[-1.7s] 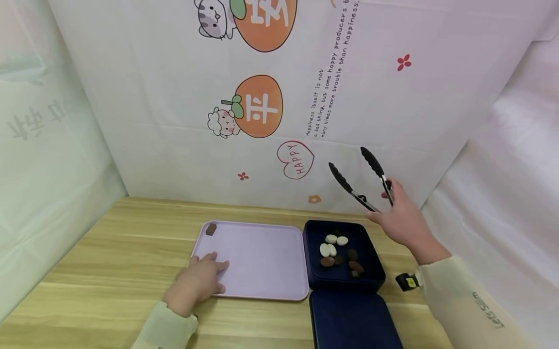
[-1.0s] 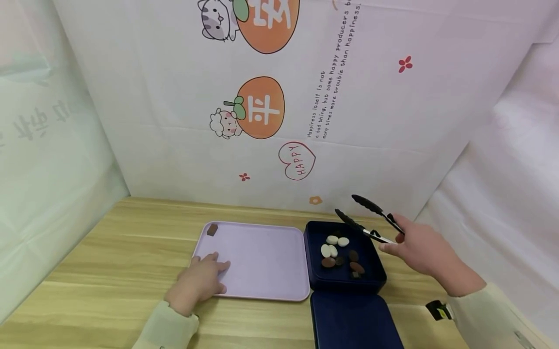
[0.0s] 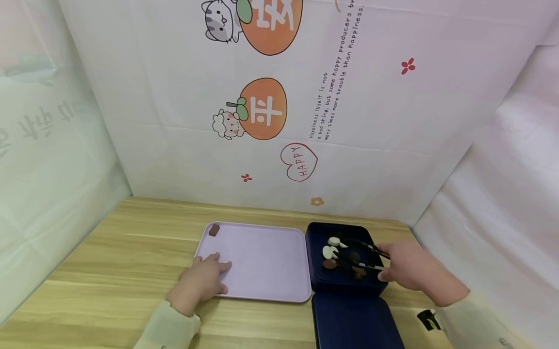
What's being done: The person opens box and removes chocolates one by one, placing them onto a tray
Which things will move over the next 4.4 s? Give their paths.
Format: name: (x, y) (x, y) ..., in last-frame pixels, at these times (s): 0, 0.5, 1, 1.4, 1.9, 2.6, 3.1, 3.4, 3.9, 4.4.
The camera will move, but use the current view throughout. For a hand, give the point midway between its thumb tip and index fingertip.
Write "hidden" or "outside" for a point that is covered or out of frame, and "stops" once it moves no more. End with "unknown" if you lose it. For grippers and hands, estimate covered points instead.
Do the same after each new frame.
black metal tongs: (360, 255) (343, 253) (342, 250) (351, 249) (355, 252) (354, 256) (352, 257) (352, 257) (358, 247) (361, 236)
white oval chocolate: (335, 251) (335, 251) (335, 251) (335, 251) (335, 251) (335, 251) (331, 250) (332, 250) (333, 236) (338, 222)
right hand: (384, 262) (369, 260) (363, 258) (368, 257) (375, 259) (377, 262) (374, 262) (375, 262) (380, 254) (380, 244)

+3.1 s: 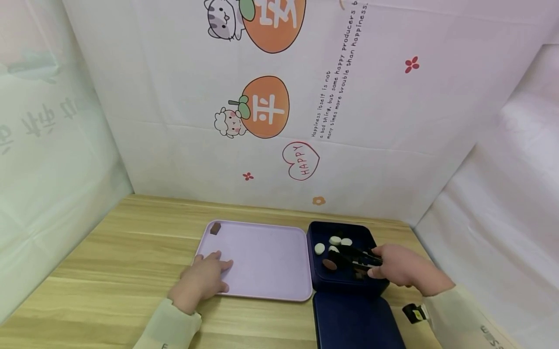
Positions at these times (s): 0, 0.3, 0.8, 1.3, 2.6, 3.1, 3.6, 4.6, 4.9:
black metal tongs: (354, 257) (354, 257) (359, 247) (363, 236) (274, 223) (257, 232) (253, 236) (257, 239) (258, 237)
white oval chocolate: (333, 249) (334, 249) (335, 235) (340, 221) (258, 207) (243, 220) (240, 226) (244, 230) (244, 230)
right hand: (376, 262) (376, 262) (382, 254) (382, 244) (289, 233) (271, 243) (268, 246) (273, 247) (275, 247)

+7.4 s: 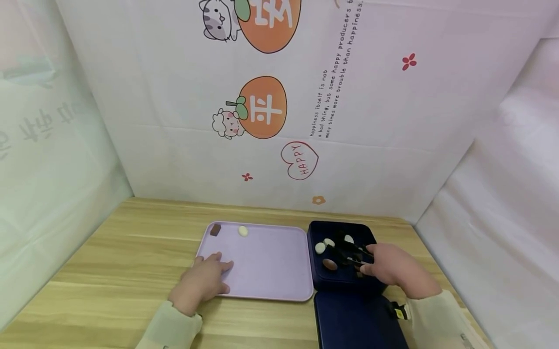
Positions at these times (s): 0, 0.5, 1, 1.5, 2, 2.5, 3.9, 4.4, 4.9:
black metal tongs: (351, 251) (349, 248) (349, 249) (355, 244) (357, 240) (355, 223) (281, 237) stops
white oval chocolate: (329, 242) (328, 240) (330, 239) (337, 233) (340, 227) (338, 206) (270, 227) stops
right hand: (370, 258) (369, 256) (369, 255) (374, 252) (376, 248) (374, 237) (298, 247) stops

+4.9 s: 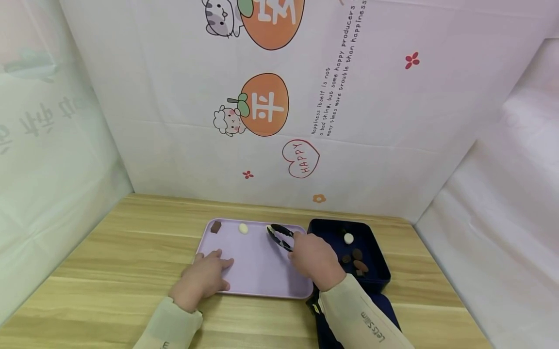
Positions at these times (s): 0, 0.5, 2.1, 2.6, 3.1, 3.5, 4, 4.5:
black metal tongs: (281, 237) (296, 228) (364, 259) (360, 254) (359, 252) (359, 250) (357, 249) (360, 243)
dark oval chocolate: hidden hidden (345, 258) (341, 248) (340, 245) (339, 243) (339, 242) (339, 235)
right hand: (297, 250) (313, 237) (387, 265) (383, 260) unknown

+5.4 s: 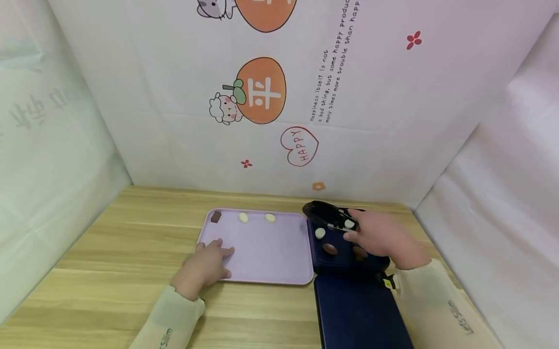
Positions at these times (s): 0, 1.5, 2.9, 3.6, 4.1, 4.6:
black metal tongs: (328, 215) (298, 227) (370, 231) (363, 235) (358, 238) (356, 240)
dark oval chocolate: (307, 208) (292, 221) stops
dark round chocolate: (357, 242) (357, 242) (357, 242) (348, 235) (342, 231) (342, 231)
right hand: (352, 223) (317, 234) (392, 239) unknown

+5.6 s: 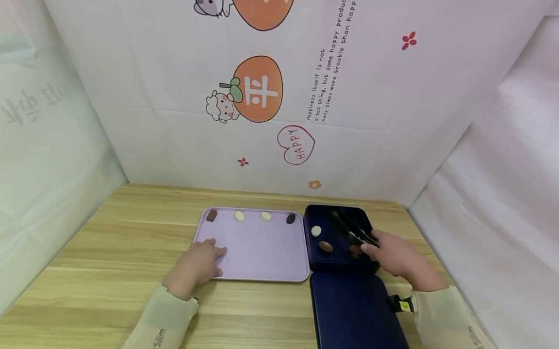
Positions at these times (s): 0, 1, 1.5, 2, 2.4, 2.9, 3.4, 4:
black metal tongs: (355, 229) (281, 229) (252, 247) (255, 244) (254, 244) (236, 240) (230, 239) (227, 238)
dark round chocolate: (335, 215) (255, 209) (232, 232) (239, 232) (237, 231) (218, 229) (211, 229) (206, 230)
right hand: (371, 239) (302, 245) (268, 262) (275, 253) (273, 254) (256, 248) (250, 244) (246, 245)

